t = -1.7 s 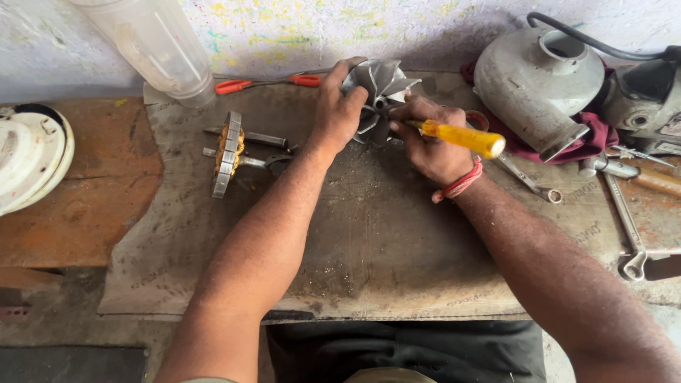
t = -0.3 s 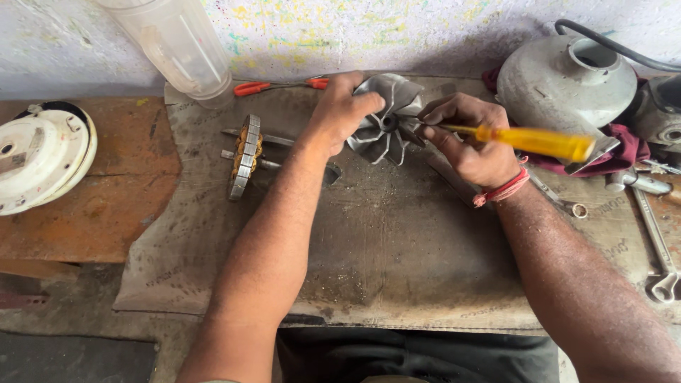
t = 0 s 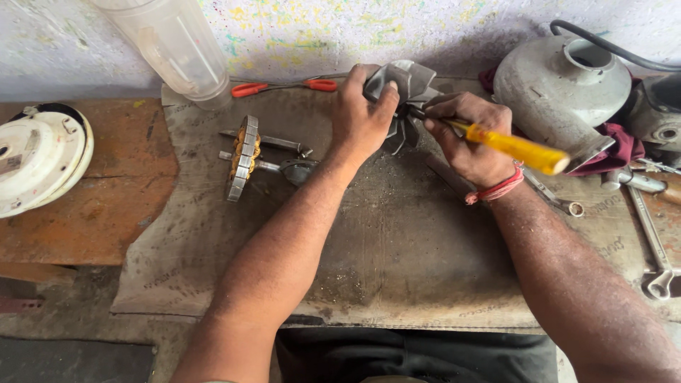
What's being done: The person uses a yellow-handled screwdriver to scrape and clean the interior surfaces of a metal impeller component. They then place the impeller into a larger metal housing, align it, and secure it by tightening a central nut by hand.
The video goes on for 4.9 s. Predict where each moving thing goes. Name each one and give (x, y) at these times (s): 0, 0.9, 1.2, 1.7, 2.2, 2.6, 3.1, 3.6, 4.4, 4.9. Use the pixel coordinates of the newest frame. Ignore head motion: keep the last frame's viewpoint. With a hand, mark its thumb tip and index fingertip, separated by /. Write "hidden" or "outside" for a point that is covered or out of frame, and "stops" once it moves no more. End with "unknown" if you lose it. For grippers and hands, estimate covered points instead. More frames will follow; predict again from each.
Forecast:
gray metal vaned impeller: (400, 104) (402, 99) (402, 99) (402, 97) (405, 99) (407, 101) (397, 105) (389, 107) (382, 109) (374, 116)
yellow-handled screwdriver: (477, 134) (444, 141) (449, 136) (466, 124) (459, 119) (462, 119) (525, 67) (461, 100) (446, 110) (446, 110)
brown sandpaper strip: (448, 176) (448, 176) (448, 176) (448, 176) (448, 176) (448, 176) (448, 176) (448, 176) (451, 179) (433, 130)
left hand: (392, 87)/(382, 81) (397, 96)/(382, 81) (398, 99)/(381, 82) (393, 93)/(379, 76) (399, 99)/(382, 80) (402, 101)/(385, 81) (390, 96)/(378, 82) (387, 98)/(384, 76) (387, 91)/(356, 63) (366, 88)/(364, 88)
right hand: (429, 122)/(433, 115) (413, 123)/(415, 115) (415, 118)/(419, 110) (416, 120)/(421, 115) (418, 114)/(426, 109) (421, 112)/(430, 107) (485, 88)/(479, 106) (464, 118)/(466, 92) (432, 193)/(447, 164) (434, 132)/(433, 118)

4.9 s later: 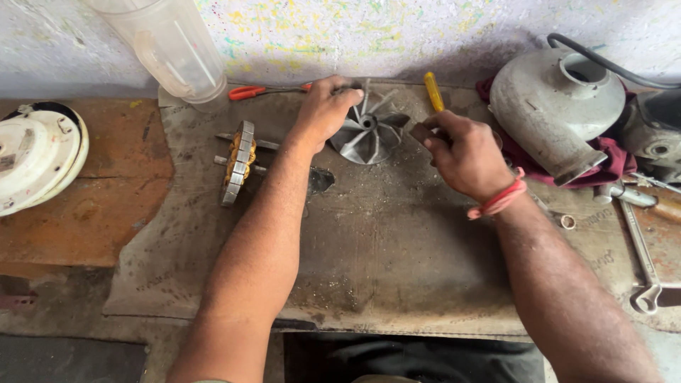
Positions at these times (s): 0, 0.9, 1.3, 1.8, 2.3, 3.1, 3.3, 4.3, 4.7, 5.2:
brown sandpaper strip: (426, 138) (390, 139) (389, 137) (390, 138) (391, 134) (394, 136) (391, 132) (439, 107) (440, 123) (439, 134)
left hand: (360, 95)/(359, 94) (375, 111)/(373, 92) (381, 109)/(366, 97) (381, 109)/(368, 97) (382, 106)/(366, 96) (381, 105)/(367, 96) (383, 104)/(367, 95) (380, 108)/(363, 93) (375, 147)/(348, 69) (367, 146)/(351, 54)
right hand: (427, 140)/(425, 126) (396, 167)/(384, 131) (397, 167)/(382, 133) (404, 171)/(386, 136) (404, 166)/(385, 129) (408, 174)/(388, 136) (406, 156)/(391, 135) (444, 116)/(431, 99) (437, 123)/(434, 93) (428, 130)/(433, 104)

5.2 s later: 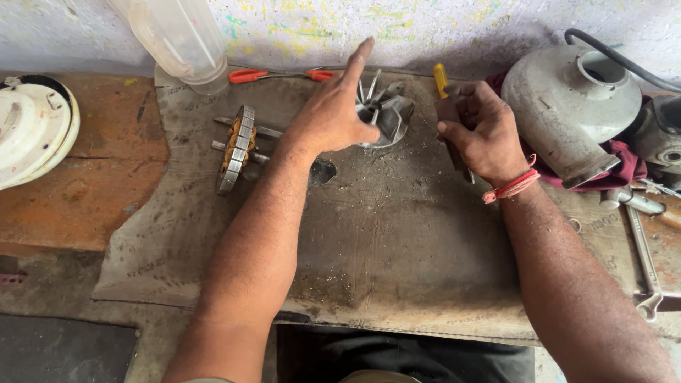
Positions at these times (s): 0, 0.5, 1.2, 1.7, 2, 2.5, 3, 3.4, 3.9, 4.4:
gray metal vaned impeller: (378, 113) (391, 99) (407, 90) stops
brown sandpaper strip: (452, 130) (445, 128) (438, 113) (439, 111) (439, 111) (436, 112) (432, 116) (437, 112) stops
left hand: (375, 138)/(366, 38) (411, 106)/(389, 64) (419, 70)/(393, 70) (395, 71)/(395, 62) (395, 70)/(394, 59) (395, 69)/(394, 59) (393, 69)/(394, 56) (396, 71)/(394, 61) stops
right hand: (442, 125)/(449, 97) (438, 125)/(449, 102) (430, 106)/(435, 106) (433, 100)/(437, 99) (432, 103)/(436, 103) (428, 113)/(431, 111) (421, 121)/(428, 120) (430, 107)/(434, 108) (430, 110)/(430, 102) (436, 103)/(441, 103)

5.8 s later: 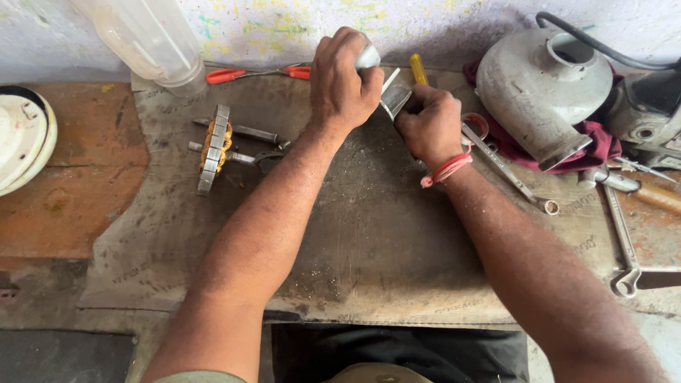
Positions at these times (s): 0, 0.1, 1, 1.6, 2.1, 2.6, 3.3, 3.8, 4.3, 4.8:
gray metal vaned impeller: (381, 84) (383, 81) (381, 82) (382, 81) (377, 82) (362, 79) (363, 76) (360, 76) stops
brown sandpaper strip: (408, 112) (416, 102) (412, 106) (411, 105) (436, 88) (412, 114) (392, 117) (391, 108) (392, 106) (389, 111)
left hand: (368, 64)/(366, 56) (370, 65)/(368, 56) (370, 65)/(366, 58) (369, 65)/(367, 52) (365, 63)/(362, 48) (346, 58)/(349, 48) (345, 53)/(349, 45) (344, 53)/(347, 46) (344, 58)/(350, 49) (345, 61)/(350, 51)
right hand: (402, 110)/(406, 107) (412, 98)/(417, 96) (407, 101)/(414, 101) (405, 100)/(413, 102) (425, 78)/(440, 85) (407, 100)/(409, 91) (392, 142)/(383, 108) (402, 131)/(390, 97) (400, 126)/(394, 94) (394, 134)/(385, 107)

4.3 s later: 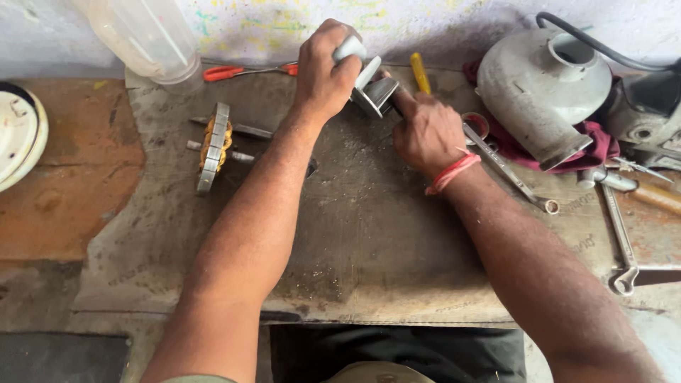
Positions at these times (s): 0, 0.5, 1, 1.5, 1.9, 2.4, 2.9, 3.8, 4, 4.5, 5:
yellow-handled screwdriver: (424, 85) (424, 85) (424, 85) (424, 85) (415, 99) (421, 32) outside (485, 15) (496, 12) stops
brown sandpaper strip: (395, 104) (391, 110) (409, 108) (415, 123) stops
left hand: (348, 56)/(354, 47) (349, 59)/(355, 49) (348, 68)/(360, 53) (355, 55)/(346, 55) (355, 51)/(351, 45) (354, 46)/(353, 42) (350, 44)/(354, 43) (357, 42)/(355, 42) stops
right hand: (404, 124)/(397, 93) (397, 133)/(389, 105) (434, 120)/(407, 111) (433, 127)/(445, 117) (428, 117)/(451, 103) (435, 106)/(432, 87) (431, 59)/(438, 50) (422, 69)/(424, 73) (429, 59)/(431, 63) stops

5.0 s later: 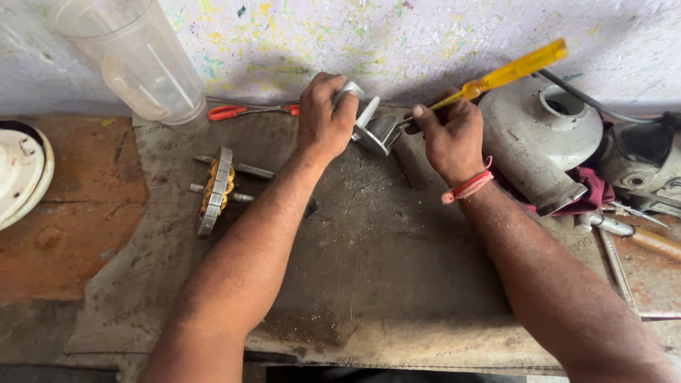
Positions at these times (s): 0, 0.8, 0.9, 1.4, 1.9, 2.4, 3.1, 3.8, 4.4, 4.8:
gray metal vaned impeller: (365, 117) (359, 114) (358, 114) (354, 112) (353, 112) (350, 111) stops
yellow-handled screwdriver: (471, 90) (455, 108) (451, 109) (453, 114) (460, 112) (459, 119) (447, 131) (441, 138) (433, 146) (437, 144)
left hand: (349, 92)/(349, 90) (340, 91)/(341, 89) (340, 90)/(341, 89) (336, 88)/(338, 94) (336, 89)/(337, 95) (330, 87)/(336, 94) stops
right hand: (416, 108)/(419, 114) (399, 123)/(407, 124) (395, 125)/(402, 126) (395, 126)/(402, 125) (397, 117)/(404, 117) (397, 120)/(402, 116) (387, 124)/(394, 119) (386, 128)/(395, 122) (383, 138)/(386, 135) (386, 127)/(393, 125)

